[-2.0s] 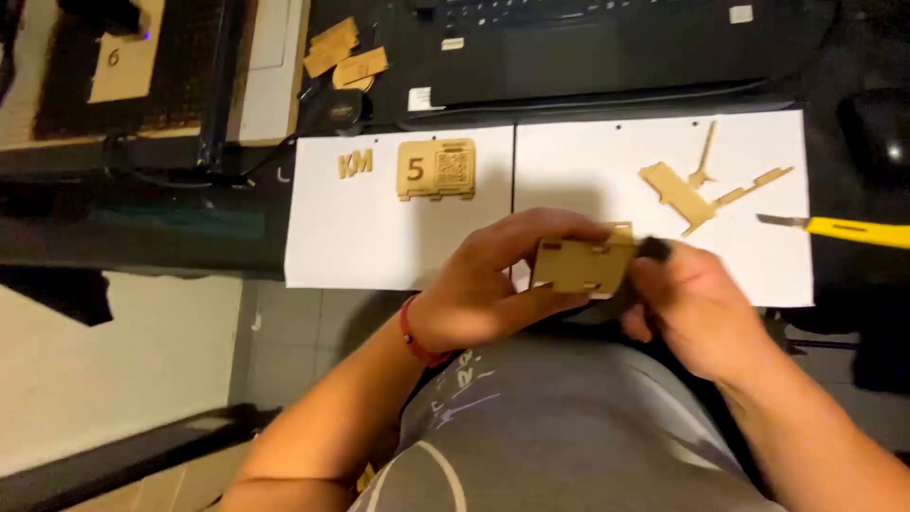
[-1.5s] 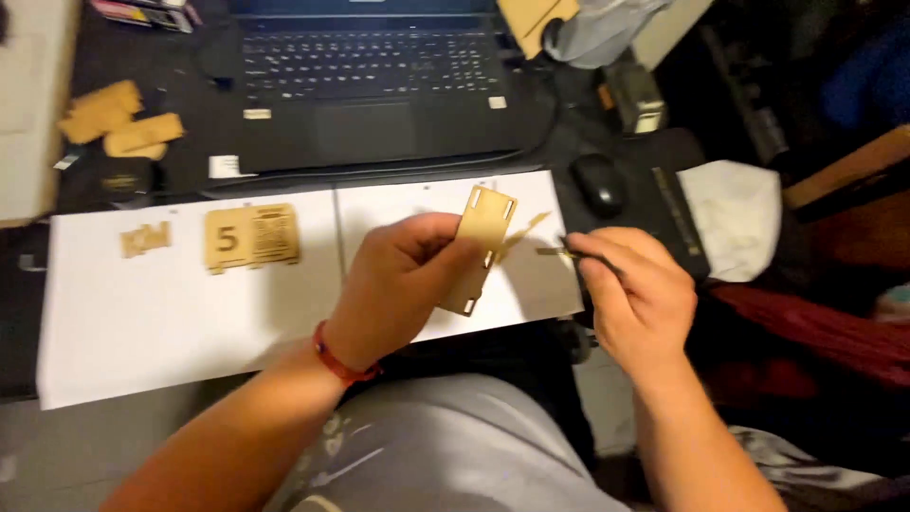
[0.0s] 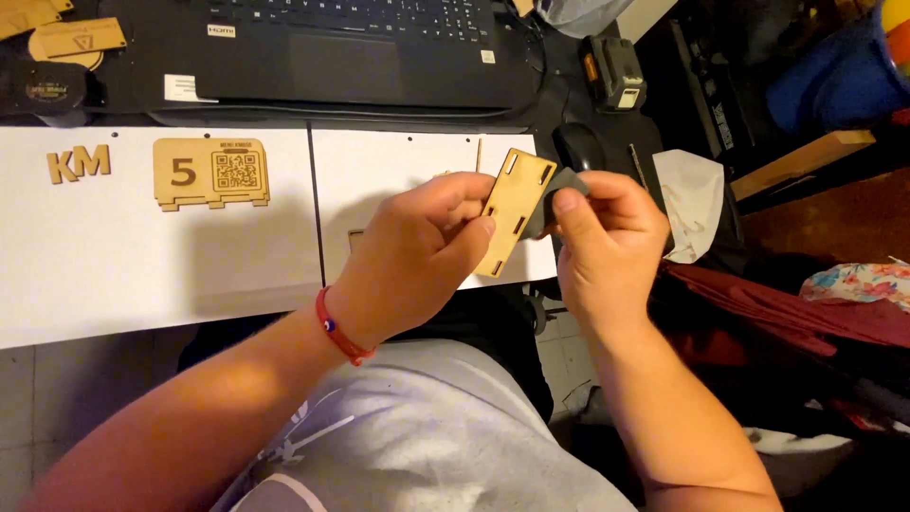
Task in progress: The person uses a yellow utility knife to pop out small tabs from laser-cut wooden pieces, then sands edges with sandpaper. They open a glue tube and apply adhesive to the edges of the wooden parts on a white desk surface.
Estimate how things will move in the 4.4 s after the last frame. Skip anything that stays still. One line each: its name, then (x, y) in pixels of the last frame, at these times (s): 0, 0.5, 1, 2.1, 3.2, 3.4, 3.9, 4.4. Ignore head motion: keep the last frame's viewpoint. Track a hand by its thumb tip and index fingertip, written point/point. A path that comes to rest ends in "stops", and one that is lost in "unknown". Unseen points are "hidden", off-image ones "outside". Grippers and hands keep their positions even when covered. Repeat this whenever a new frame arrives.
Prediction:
slotted rectangular wooden plate: (512, 212) (498, 210) (486, 195) (472, 216) (437, 228) (423, 231) (400, 189) (384, 201)
dark gray sandpaper strip: (555, 199) (504, 224) (502, 205) (490, 192) (430, 188) (424, 183) (568, 138) (579, 69)
left hand: (483, 221)/(509, 197) (467, 219)/(492, 200) (470, 216)/(483, 195) (455, 225)/(481, 199) (423, 248)/(429, 221) (403, 230)/(409, 199) (365, 196)/(384, 186) (352, 220)/(369, 207)
right hand: (562, 193)/(567, 184) (511, 292)/(501, 289) (510, 286)/(483, 272) (482, 283)/(471, 273) (444, 257)/(438, 246) (480, 220)/(465, 217) (591, 171)/(589, 166) (575, 108)/(572, 101)

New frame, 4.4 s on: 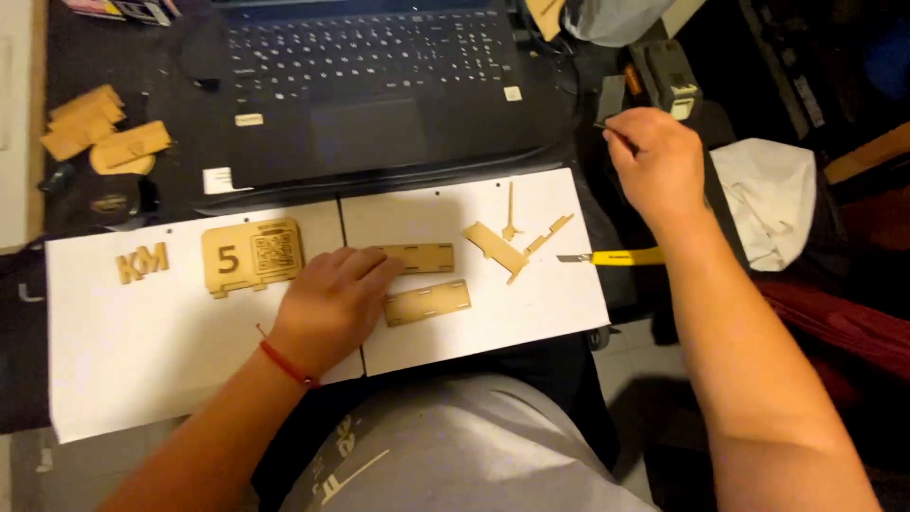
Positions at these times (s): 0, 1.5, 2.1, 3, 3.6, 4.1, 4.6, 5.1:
dark gray sandpaper strip: (610, 102) (589, 123) stops
black Unipox glue box: (125, 9) outside (170, 113) (253, 388) (259, 326) (205, 359) outside outside
left hand: (381, 285)/(396, 271) (86, 26)/outside unknown
right hand: (614, 133)/(609, 126) (542, 350)/(533, 327) (471, 366)/(455, 346) (343, 329)/(334, 341) (306, 448)/(305, 341) (322, 357)/(298, 308) (78, 403)/(59, 356) (80, 377)/(51, 340)

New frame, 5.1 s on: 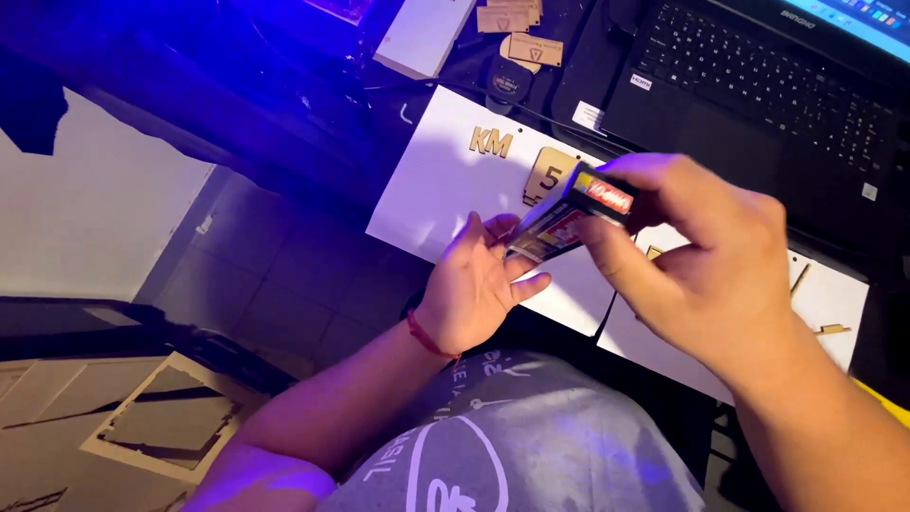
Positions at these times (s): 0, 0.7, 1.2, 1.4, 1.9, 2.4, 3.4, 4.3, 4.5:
black Unipox glue box: (569, 213) (599, 178) (511, 173) (446, 186) (456, 183) stops
Unipox glue tube: hidden (505, 263) (469, 263) (482, 282) (676, 394) (769, 409) (840, 434) (853, 416) (858, 421)
small black glue cap: hidden hidden (457, 218) (452, 252) (643, 358) (727, 378) (789, 391) (800, 371) (802, 375)
left hand: (478, 213)/(510, 224) (489, 226)/(513, 219) (481, 267)/(483, 254) (506, 290)/(503, 276) (660, 392)/(677, 358) (726, 389)/(741, 375) (818, 384)/(770, 396) (812, 375)/(811, 368) (818, 354)/(774, 376)
right hand: (595, 216)/(608, 180) (671, 138)/(674, 147) (552, 170)/(565, 175) (533, 204)/(546, 206) (671, 408)/(661, 410) (786, 417)/(756, 430) (863, 459)/(826, 419) (893, 435)/(831, 392) (886, 445)/(836, 396)

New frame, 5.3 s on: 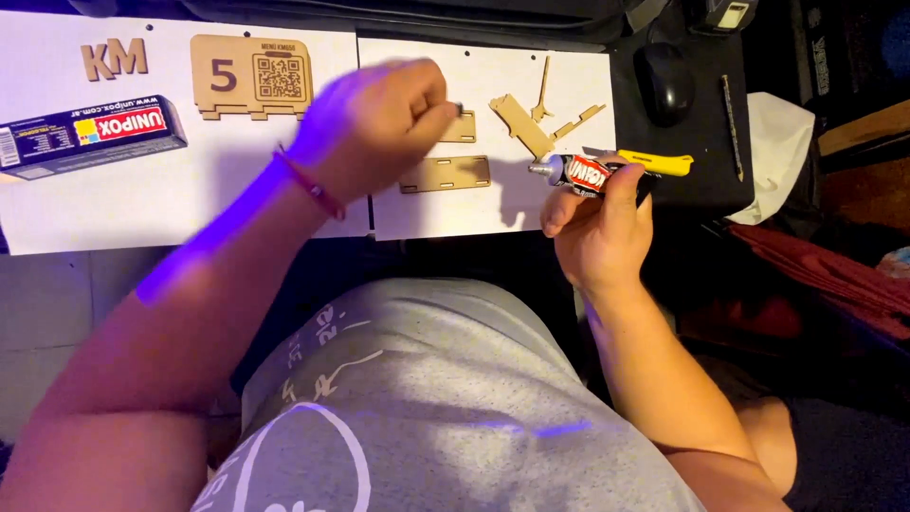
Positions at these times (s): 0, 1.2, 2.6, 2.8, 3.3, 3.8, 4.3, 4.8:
Unipox glue tube: (591, 175) (485, 144) (475, 154) (473, 153) (457, 152) (484, 148) (479, 151) (488, 154)
small black glue cap: (458, 110) hidden (430, 91) stops
left hand: (450, 109)/(425, 124) (475, 149)/(432, 154) (468, 162)/(424, 159) (465, 161)/(419, 155) (448, 161)/(404, 157) (475, 156)/(430, 157) (449, 151)/(417, 152) (408, 191)/(399, 166)
right hand: (635, 170)/(575, 189) (484, 128)/(510, 163) (479, 139)/(500, 176) (476, 135)/(500, 175) (455, 138)/(485, 167) (478, 134)/(496, 154) (454, 141)/(460, 149) (461, 151)/(467, 145)

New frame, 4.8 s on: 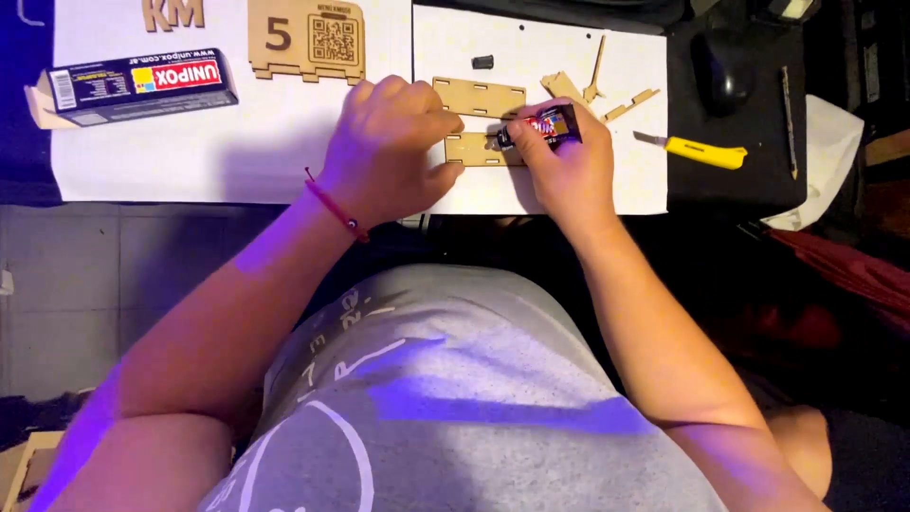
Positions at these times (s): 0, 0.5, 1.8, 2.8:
Unipox glue tube: (540, 128) (525, 143) (532, 141) (554, 132)
right hand: (513, 123)/(519, 119) (492, 140)/(495, 138) (504, 123)/(524, 161) (530, 116)/(543, 152)

